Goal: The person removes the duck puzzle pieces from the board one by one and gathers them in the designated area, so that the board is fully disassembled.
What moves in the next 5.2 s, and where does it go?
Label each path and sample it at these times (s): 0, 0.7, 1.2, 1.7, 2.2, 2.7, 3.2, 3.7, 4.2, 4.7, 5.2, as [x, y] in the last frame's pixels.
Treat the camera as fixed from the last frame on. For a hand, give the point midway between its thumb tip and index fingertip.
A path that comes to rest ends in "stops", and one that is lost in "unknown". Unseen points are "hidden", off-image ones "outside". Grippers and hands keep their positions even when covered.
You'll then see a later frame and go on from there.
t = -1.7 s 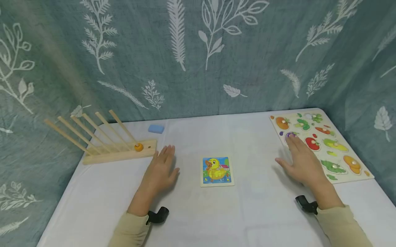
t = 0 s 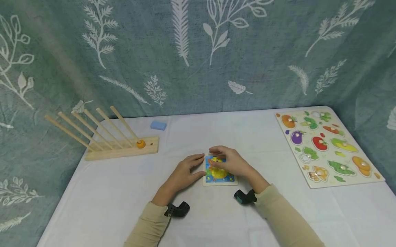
blue puzzle piece with orange beak: [210, 161] [210, 161] [210, 160] [210, 160] [210, 160] [210, 160] [210, 160] [212, 158] [216, 151] [239, 141] [239, 139]
right hand: [202, 155] [201, 159] [200, 159] [202, 157] [202, 157] [202, 157] [202, 157] [204, 154] [210, 148] [233, 138] [232, 136]

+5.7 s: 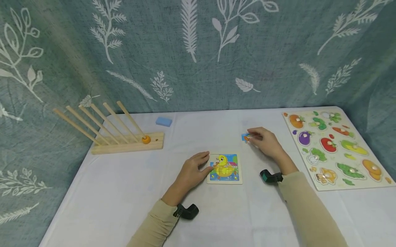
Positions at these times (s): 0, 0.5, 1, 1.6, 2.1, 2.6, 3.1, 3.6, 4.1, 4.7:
right hand: [239, 134] [224, 145] [215, 155] [212, 158] [212, 159] [211, 159] [213, 157] [214, 156] stops

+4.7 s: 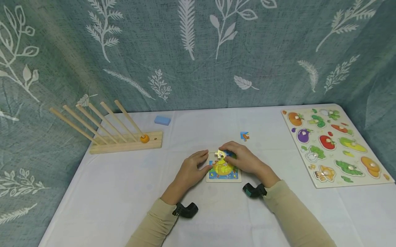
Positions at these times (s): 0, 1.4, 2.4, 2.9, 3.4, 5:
duck head puzzle piece: [221, 154] [256, 136] stops
right hand: [213, 152] [248, 134] [249, 133] [233, 143] [220, 156] [219, 159]

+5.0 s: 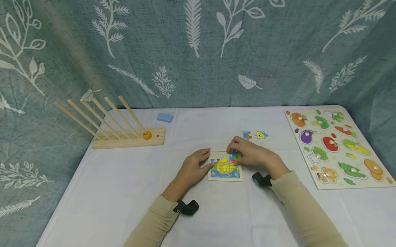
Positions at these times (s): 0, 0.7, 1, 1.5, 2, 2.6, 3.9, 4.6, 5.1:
blue, green and pink puzzle piece: [233, 156] [234, 156] [234, 156] [234, 156] [234, 156] [235, 157] [275, 136] stops
right hand: [221, 158] [222, 158] [221, 157] [223, 156] [224, 154] [227, 156] [266, 134] [263, 131] [243, 135]

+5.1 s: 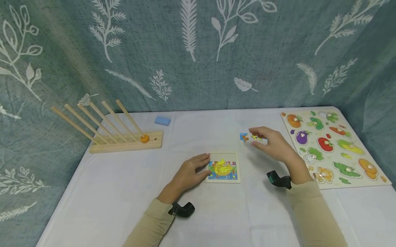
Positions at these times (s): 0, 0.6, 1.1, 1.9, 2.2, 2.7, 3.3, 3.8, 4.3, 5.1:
blue and yellow duck chest puzzle piece: [214, 167] [214, 167] [213, 166] [213, 166] [213, 166] [214, 165] [221, 158] [245, 149] stops
right hand: [240, 137] [208, 163] [204, 165] [206, 164] [205, 163] [205, 162] [213, 156] [236, 147] [238, 147] [225, 151]

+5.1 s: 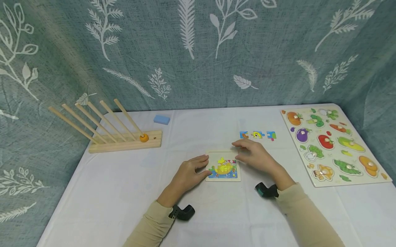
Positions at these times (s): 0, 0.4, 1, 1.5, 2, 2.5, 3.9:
right hand: [225, 150] [215, 158] [212, 162] [211, 164] [212, 161] [212, 162] [214, 156]

